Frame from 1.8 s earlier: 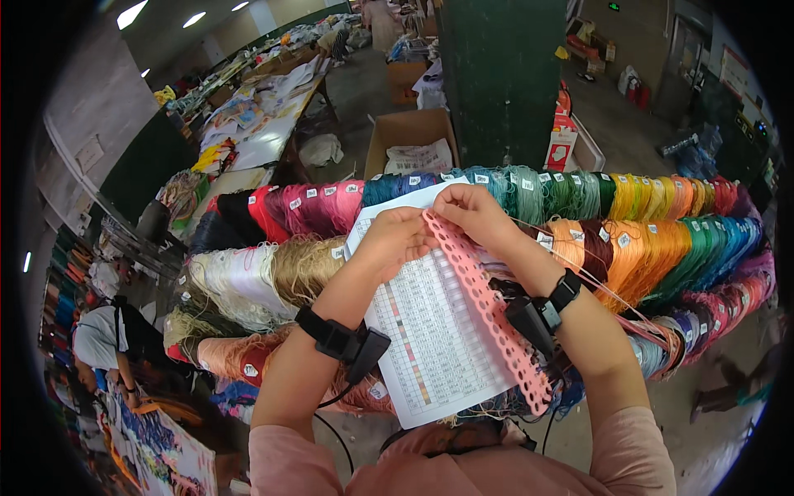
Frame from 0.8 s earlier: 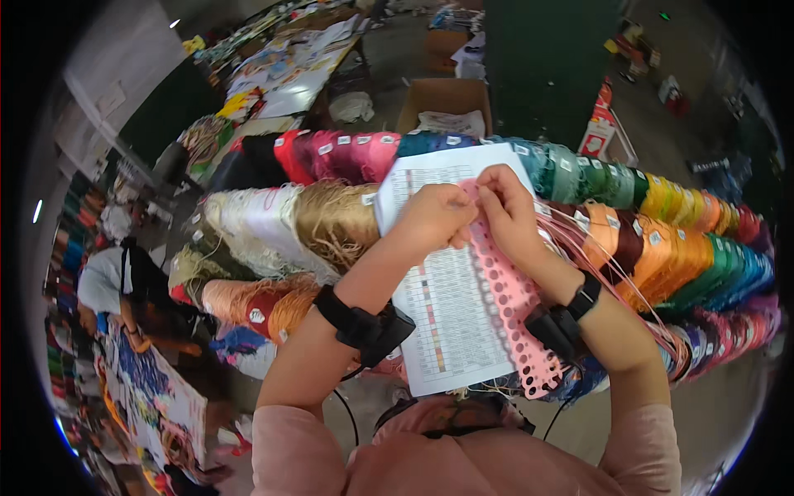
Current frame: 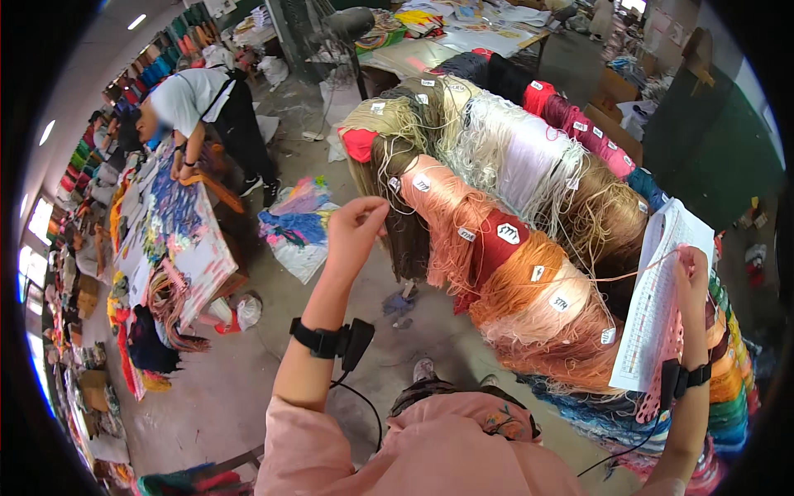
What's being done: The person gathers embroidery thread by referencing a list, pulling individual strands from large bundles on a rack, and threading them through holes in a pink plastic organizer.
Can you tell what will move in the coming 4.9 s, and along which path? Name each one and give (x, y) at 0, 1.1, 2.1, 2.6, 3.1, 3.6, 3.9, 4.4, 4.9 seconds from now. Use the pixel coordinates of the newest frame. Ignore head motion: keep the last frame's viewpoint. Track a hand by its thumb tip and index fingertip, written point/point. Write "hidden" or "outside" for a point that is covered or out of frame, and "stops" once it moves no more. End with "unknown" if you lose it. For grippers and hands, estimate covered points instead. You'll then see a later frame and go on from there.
pink plastic thread organizer: (670, 341) (674, 327) (674, 327) (664, 332) (665, 334) (664, 336) (665, 331) (667, 332) (666, 320)
salmon thread strand: (595, 279) (620, 263) stops
pale peach thread strand: (388, 207) (428, 220) (697, 243) (638, 238) (633, 239) (632, 241) (635, 250) (602, 196) (605, 226)
left hand: (385, 214)/(385, 210) (416, 212)/(421, 212) (681, 234)/(675, 242) (664, 251)/(660, 251) (665, 249)/(665, 252) (667, 249)/(665, 253) (669, 239)/(674, 242) (526, 117)/(523, 128) (591, 360)/(590, 354)
right hand: (680, 263)/(683, 254) (435, 217)/(435, 208) unknown

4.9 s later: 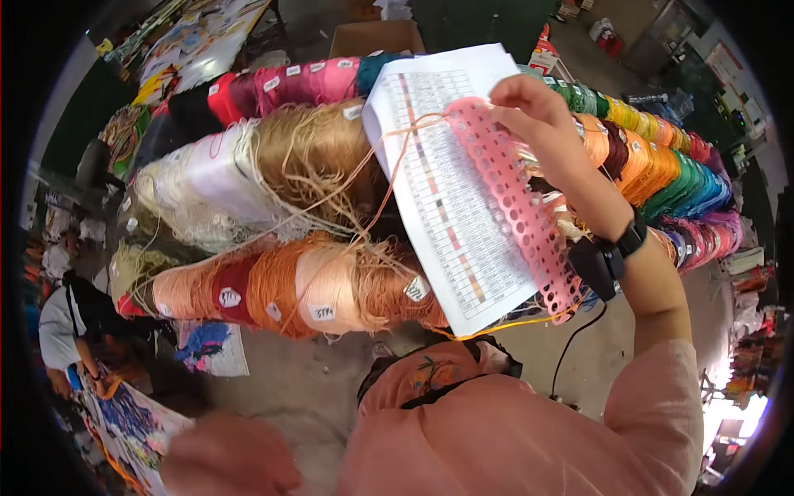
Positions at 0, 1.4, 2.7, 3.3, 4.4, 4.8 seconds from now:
pink plastic thread organizer: (511, 201) (522, 199) (554, 193) (557, 185) (553, 192) (553, 192)
white thread strand: hidden hidden hidden (279, 198) (243, 170) (214, 174)
left hand: (253, 470)/(255, 460) (420, 291)/(416, 251) (441, 294)/(456, 267) (276, 212)/(275, 209) (239, 171)/(243, 170) (206, 183)/(206, 177)
right hand: (505, 117)/(502, 109) (545, 227)/(545, 177) (588, 193)/(594, 170) (570, 216)/(567, 201) (464, 193)/(445, 179) (228, 172)/(217, 161)

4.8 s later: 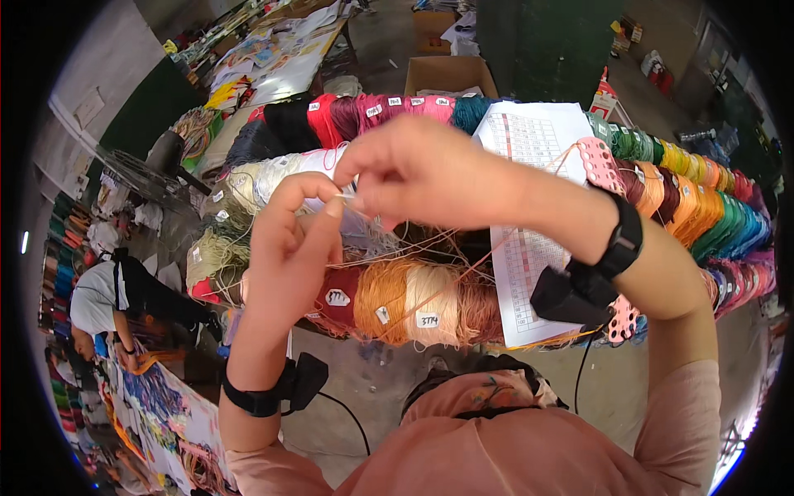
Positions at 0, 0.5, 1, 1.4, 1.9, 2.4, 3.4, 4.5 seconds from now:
pink plastic thread organizer: (610, 229) (610, 229) (610, 229) (597, 240) (601, 248) (603, 236) (611, 239) (604, 231)
white thread strand: (346, 196) (481, 75) (663, 243) (564, 144) (557, 146) (557, 137) (497, 148) (527, 157)
left hand: (336, 202)/(336, 197) (361, 192)/(372, 194) (541, 250)/(543, 250) (575, 165)/(567, 164) (578, 157)/(579, 163) (575, 145)/(575, 149) (287, 201)/(291, 194) (534, 347)/(535, 336)

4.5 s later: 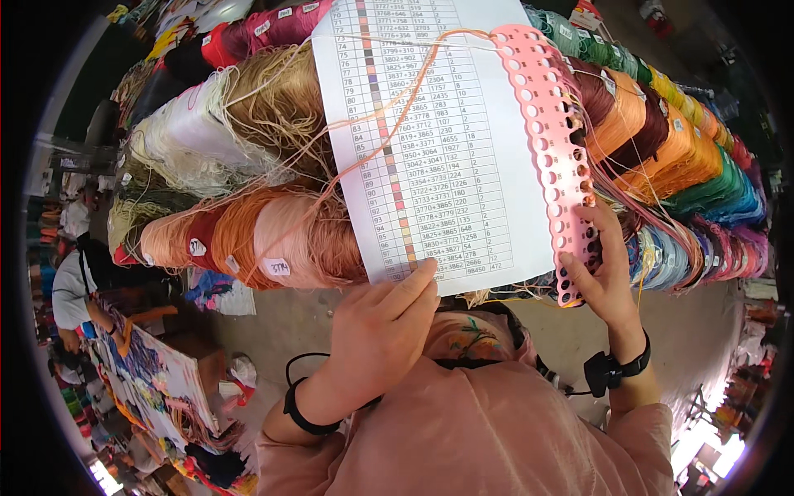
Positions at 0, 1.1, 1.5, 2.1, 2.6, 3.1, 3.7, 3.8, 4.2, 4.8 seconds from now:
left hand: (425, 305)/(426, 291) (442, 298)/(433, 266) (444, 298)/(434, 265) (447, 294)/(436, 265) (448, 292)/(434, 265) (439, 291)/(427, 256) (448, 284)/(438, 251) stops
right hand: (568, 257)/(582, 214) (564, 259)/(573, 210) (562, 256)/(573, 211) (561, 248)/(575, 209) (560, 248)/(575, 209) (583, 185)/(583, 143) (532, 97)/(516, 56) (530, 92)/(513, 51) (533, 94)/(513, 54) (527, 100)/(509, 50)

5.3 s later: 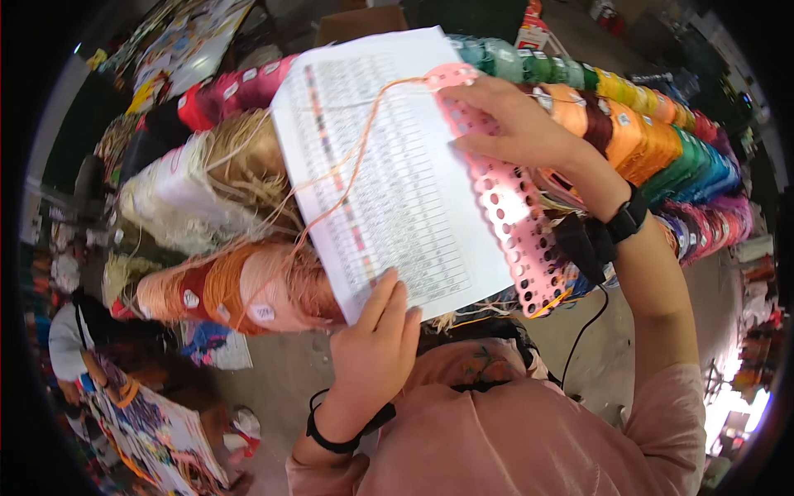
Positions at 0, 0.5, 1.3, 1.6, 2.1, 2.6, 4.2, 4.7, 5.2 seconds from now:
pink plastic thread organizer: (499, 186) (511, 151) (511, 151) (511, 151) (511, 151) (511, 151) (511, 151) (511, 151) (497, 187)
yellow thread strand: hidden hidden (646, 93) (648, 98) (640, 95) (638, 96) hidden (512, 121) (440, 89)
left hand: (411, 315)/(398, 290) (392, 319)/(381, 295) (522, 276)/(492, 267) (501, 300)/(466, 296) (485, 302)/(451, 299) (501, 293)/(461, 290) (447, 291)/(437, 265) (430, 242)/(437, 237) (439, 110)/(436, 107)
right hand: (467, 145)/(451, 98) (640, 75)/(633, 73) (645, 86)/(643, 88) (648, 96)/(649, 98) (642, 93)/(643, 96) (642, 92)/(641, 95) unknown

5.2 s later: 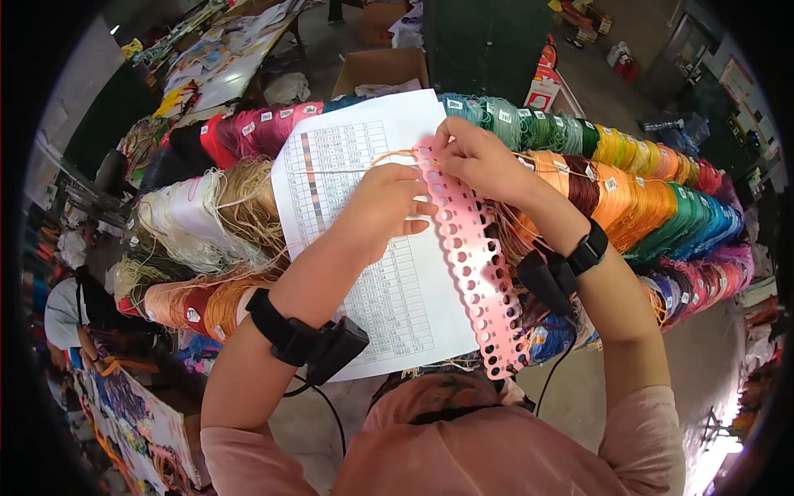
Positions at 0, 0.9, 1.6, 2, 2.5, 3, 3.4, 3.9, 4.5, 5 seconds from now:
pink plastic thread organizer: (473, 254) (470, 258) (486, 253) (492, 245) (492, 246) (488, 248) (489, 250) (449, 265) (378, 262) (378, 262)
yellow thread strand: (434, 155) (404, 166) (290, 182) (315, 189) (315, 189) (315, 189) (315, 189) (315, 189) hidden hidden
left hand: (422, 182)/(422, 177) (388, 155)/(400, 154) (109, 258)/(112, 254) (329, 375)/(334, 351) (348, 367)/(357, 340) (355, 364)/(368, 336) (352, 364)/(364, 339) (344, 365)/(352, 343) (335, 361)/(329, 340) (312, 372)/(301, 354)
right hand: (445, 158)/(444, 146) (447, 160)/(437, 151) (434, 194)/(435, 163) (443, 185)/(448, 176) (463, 186)/(444, 176) (465, 189)/(444, 181) (463, 194)/(440, 185) (479, 207)/(463, 187) (681, 159)/(677, 161) (680, 170)/(678, 170)

